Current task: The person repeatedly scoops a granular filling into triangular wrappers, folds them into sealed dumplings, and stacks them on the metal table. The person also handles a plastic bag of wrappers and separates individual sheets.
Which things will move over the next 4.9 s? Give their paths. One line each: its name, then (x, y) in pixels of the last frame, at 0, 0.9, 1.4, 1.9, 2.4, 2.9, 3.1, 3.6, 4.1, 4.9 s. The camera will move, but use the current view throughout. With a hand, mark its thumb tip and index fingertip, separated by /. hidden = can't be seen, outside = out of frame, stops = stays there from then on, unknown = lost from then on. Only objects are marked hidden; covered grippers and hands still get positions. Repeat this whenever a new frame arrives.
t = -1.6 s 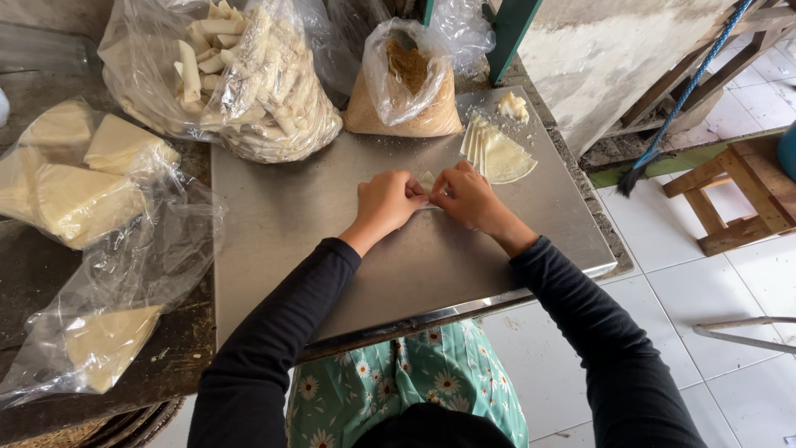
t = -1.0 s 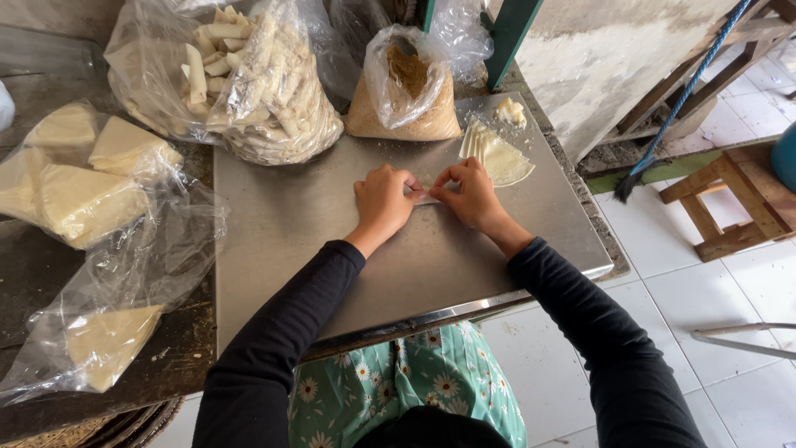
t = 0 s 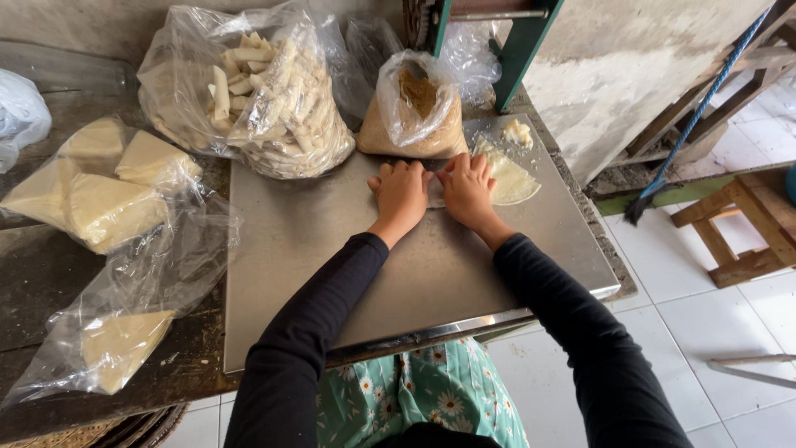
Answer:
rolled pastry wrapper: (435, 199) (218, 58) stops
pale pastry wrapper: hidden (506, 158) (514, 135) (441, 202) (434, 206) stops
small cream spoon: hidden hidden hidden (408, 80) (405, 70) (421, 75) (422, 72) (463, 147) (439, 213) (431, 82)
left hand: (434, 181)/(422, 182) (425, 139)/(432, 129) (483, 198)/(486, 186) (424, 206)/(416, 196) (416, 206)/(413, 191) (413, 214)/(407, 192) (412, 217)/(407, 193) (404, 216)/(399, 197) (407, 216)/(401, 197) (414, 211)/(407, 198)
right hand: (439, 174)/(452, 166) (497, 196)/(497, 187) (529, 114)/(530, 113) (430, 88)/(422, 81) (406, 58)/(407, 57) (446, 50)/(440, 57) (461, 50)/(453, 55) (512, 131)/(498, 136) (469, 218)/(462, 210) (460, 99)/(458, 90)

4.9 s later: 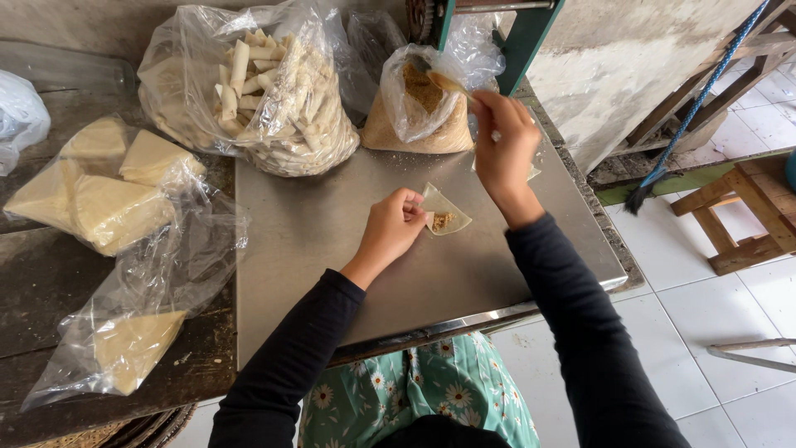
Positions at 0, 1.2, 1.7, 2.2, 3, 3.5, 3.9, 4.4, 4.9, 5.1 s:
pale pastry wrapper: (443, 213) (435, 201) (433, 203) (434, 205) (435, 203) (432, 203) (438, 229) (438, 202) (253, 2) hidden
small cream spoon: (450, 85) (418, 98) stops
left hand: (427, 213)/(420, 200) (437, 232)/(430, 223) (433, 212)/(424, 214) (428, 221)/(422, 220) (430, 204)/(421, 204) (428, 204)/(425, 205) (427, 223)/(419, 218) (433, 200)/(422, 198) (241, 22)/(218, 19) (313, 33)/outside
right hand: (478, 101)/(477, 93) (442, 223)/(436, 212) (435, 209)/(437, 206) (442, 221)/(446, 213) (441, 202)/(444, 199) (441, 204)/(439, 198) (443, 218)/(447, 210) (450, 160)/(455, 159) (507, 156)/(508, 152) (496, 192)/(498, 180)

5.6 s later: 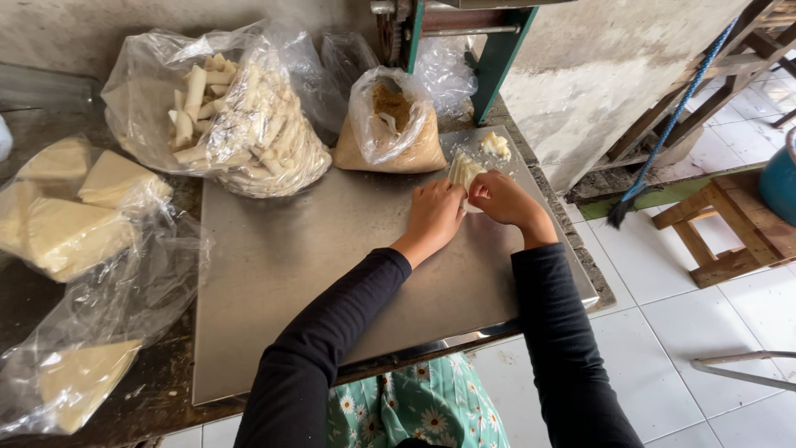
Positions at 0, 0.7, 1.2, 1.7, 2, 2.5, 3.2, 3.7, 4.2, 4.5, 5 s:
pale pastry wrapper: (473, 182) (473, 183) (420, 227) (407, 222) (402, 224) (403, 228) (407, 235) (405, 231) (407, 235) (408, 236) (403, 229)
small cream spoon: (387, 122) (387, 122) (387, 122) (371, 98) (382, 99) (399, 102) (444, 197) (419, 240) (447, 218) (410, 109) hidden
left hand: (462, 210)/(463, 200) (455, 177)/(455, 184) (404, 232)/(389, 217) (399, 229)/(387, 227) (399, 229)/(389, 218) (394, 231)/(389, 217) (390, 239)/(386, 225) (390, 238)/(385, 224) (395, 233)/(390, 226) (399, 242)/(396, 228) (404, 242)/(402, 242)
right hand: (468, 198)/(474, 193) (479, 166)/(479, 164) (403, 151)/(412, 128) (381, 95)/(382, 96) (375, 75)/(376, 76) (427, 74)/(419, 82) (480, 180)/(469, 182) (436, 249)/(433, 243) (471, 231)/(468, 227) (433, 117)/(433, 111) (433, 239)/(444, 231)

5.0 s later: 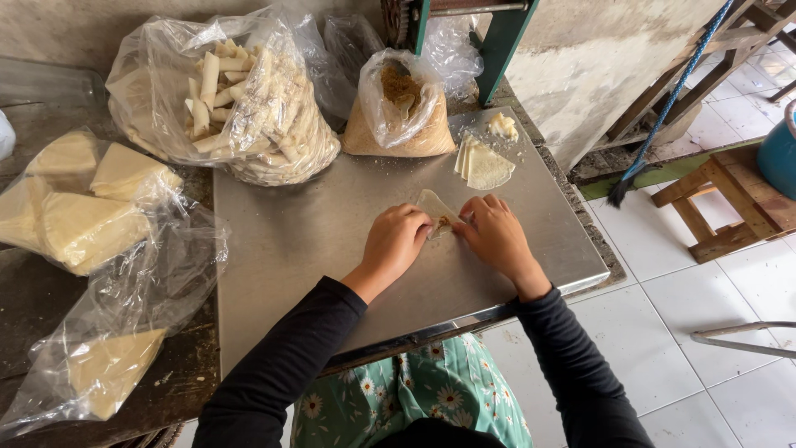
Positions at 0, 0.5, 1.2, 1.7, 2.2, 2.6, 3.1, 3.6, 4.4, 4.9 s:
pale pastry wrapper: (435, 213) (430, 205) (428, 206) (430, 208) (430, 206) (433, 205) (432, 212) (436, 216) (406, 103) hidden
left hand: (430, 227)/(428, 226) (431, 230)/(428, 229) (429, 223)/(422, 222) (430, 223)/(421, 219) (429, 210)/(420, 211) (430, 206)/(424, 208) (429, 215)/(426, 214) (424, 204)/(416, 194) (402, 113)/(387, 113) (438, 166)/(449, 161)
right hand: (457, 222)/(468, 215) (438, 228)/(439, 219) (435, 226)/(432, 218) (435, 218)/(441, 213) (435, 209)/(442, 207) (441, 211)/(442, 208) (440, 217)/(440, 211) (436, 203)/(445, 193) (479, 154)/(483, 156) (479, 189)/(485, 170)

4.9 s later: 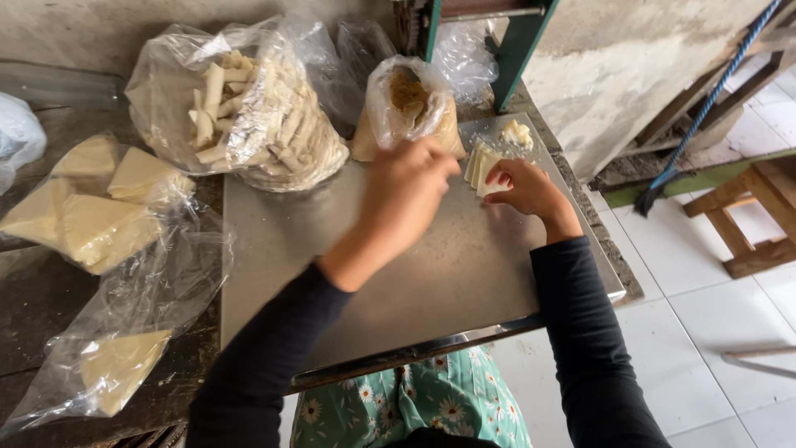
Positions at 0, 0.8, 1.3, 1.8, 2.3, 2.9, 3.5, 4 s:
triangular pastry wrapper: hidden (449, 188) (440, 210) (449, 225) (407, 235) stops
triangular pastry wrapper: hidden (461, 181) (456, 204) (476, 192) (447, 232) stops
left hand: (436, 180)/(447, 176) (432, 183)/(432, 193) (432, 217)/(417, 218) (426, 222)/(421, 209) (380, 236)/(379, 226) stops
right hand: (484, 202)/(491, 183) (455, 193)/(456, 189) (461, 194)/(459, 194) (491, 174)/(489, 172) (447, 194)/(442, 183) (410, 58)/(415, 59) (400, 77)/(399, 79) (450, 59)/(439, 66)

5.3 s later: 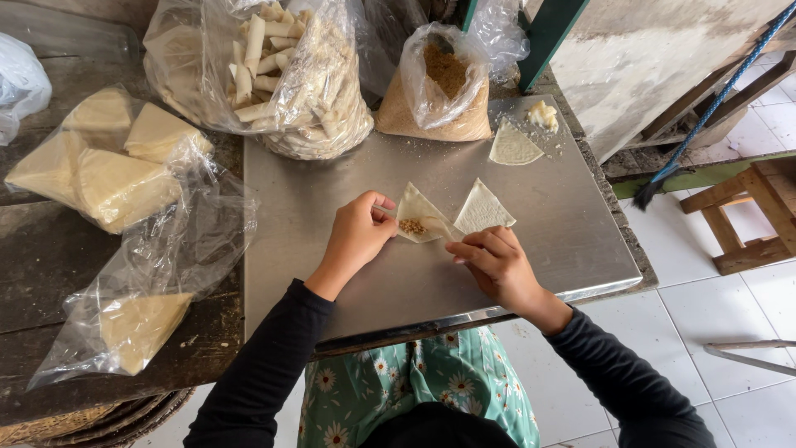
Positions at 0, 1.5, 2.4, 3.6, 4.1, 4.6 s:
triangular pastry wrapper: (419, 218) (411, 206) (411, 202) (412, 208) (411, 208) (416, 220)
small cream spoon: (443, 233) (436, 76) stops
left hand: (393, 222)/(390, 208) (414, 243)/(407, 230) (411, 222)/(403, 226) (408, 215)/(402, 216) (404, 208)/(399, 209) (406, 219)/(399, 219)
right hand: (461, 260)/(451, 247) (425, 224)/(428, 211) (420, 229)/(416, 220) (420, 216)/(424, 211) (418, 207)/(425, 201) (421, 210)/(427, 208)

